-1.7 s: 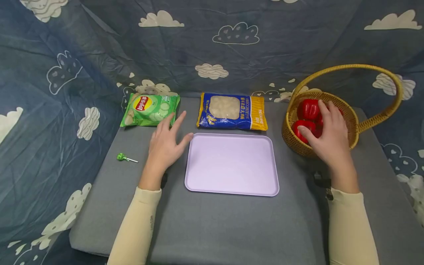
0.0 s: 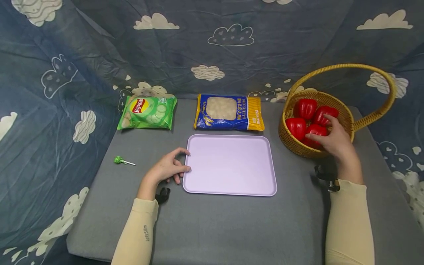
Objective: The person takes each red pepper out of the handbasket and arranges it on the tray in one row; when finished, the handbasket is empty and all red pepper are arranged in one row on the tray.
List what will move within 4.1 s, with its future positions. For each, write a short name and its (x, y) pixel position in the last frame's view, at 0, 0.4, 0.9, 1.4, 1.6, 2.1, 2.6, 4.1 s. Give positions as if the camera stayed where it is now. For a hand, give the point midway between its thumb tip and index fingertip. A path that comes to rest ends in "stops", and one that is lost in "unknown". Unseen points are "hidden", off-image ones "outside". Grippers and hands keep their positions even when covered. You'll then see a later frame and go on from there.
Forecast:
red bell pepper: (315, 135) (315, 135) (314, 135) (314, 134) (314, 134) (320, 131) (321, 125) (211, 137)
right hand: (322, 124) (322, 129) (319, 132) (318, 131) (319, 130) (327, 125) (326, 117) (216, 132)

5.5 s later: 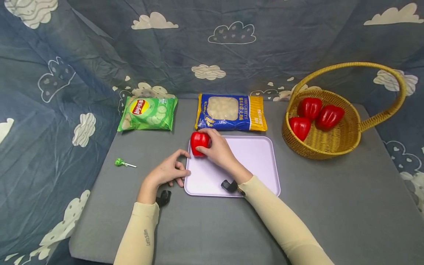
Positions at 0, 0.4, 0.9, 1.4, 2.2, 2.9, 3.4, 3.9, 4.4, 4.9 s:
right hand: (205, 139) (204, 139) (206, 136) (242, 115) (320, 103) (309, 114) (307, 115) (305, 119) stops

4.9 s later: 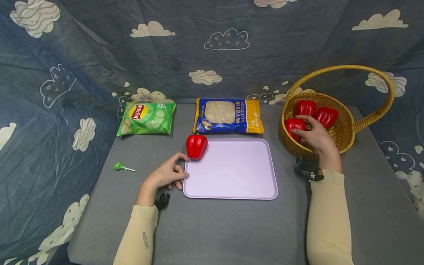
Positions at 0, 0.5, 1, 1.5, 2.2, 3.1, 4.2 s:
red bell pepper: (295, 129) (299, 124) (300, 116) (259, 123) (227, 139) (217, 146) (217, 146)
right hand: (299, 123) (308, 117) (308, 108) (267, 116) (233, 133) (222, 140) (286, 102)

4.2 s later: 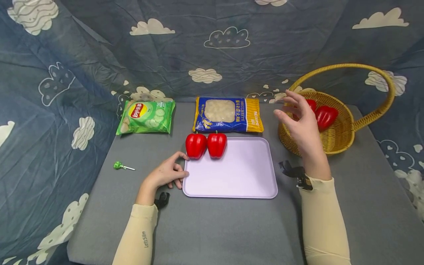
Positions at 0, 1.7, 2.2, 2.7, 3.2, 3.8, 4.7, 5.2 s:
right hand: (286, 101) (337, 95) (335, 98) (332, 100) (328, 104) (327, 106) stops

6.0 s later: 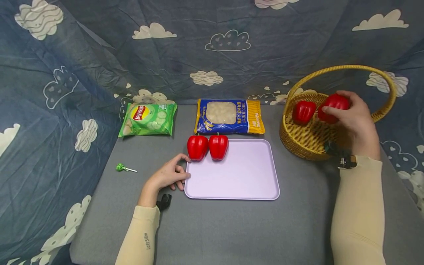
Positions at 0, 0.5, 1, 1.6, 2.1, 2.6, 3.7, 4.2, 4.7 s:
red bell pepper: (334, 108) (314, 114) (280, 125) (248, 139) (241, 145) (239, 145) stops
right hand: (336, 99) (315, 105) (283, 121) (249, 135) (242, 140) (239, 142) (239, 142) (259, 128) (321, 98)

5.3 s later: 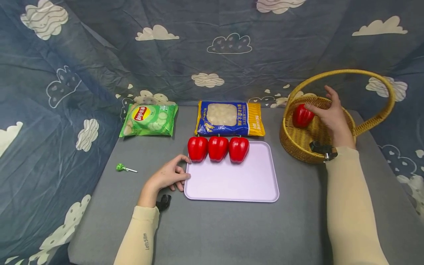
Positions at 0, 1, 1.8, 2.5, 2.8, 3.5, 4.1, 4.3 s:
red bell pepper: (303, 116) (303, 116) (303, 116) (305, 116) (305, 115) (306, 114) (312, 106) (313, 107)
right hand: (322, 93) (314, 103) (312, 107) (311, 109) (311, 110) (313, 107) (319, 100) (321, 99)

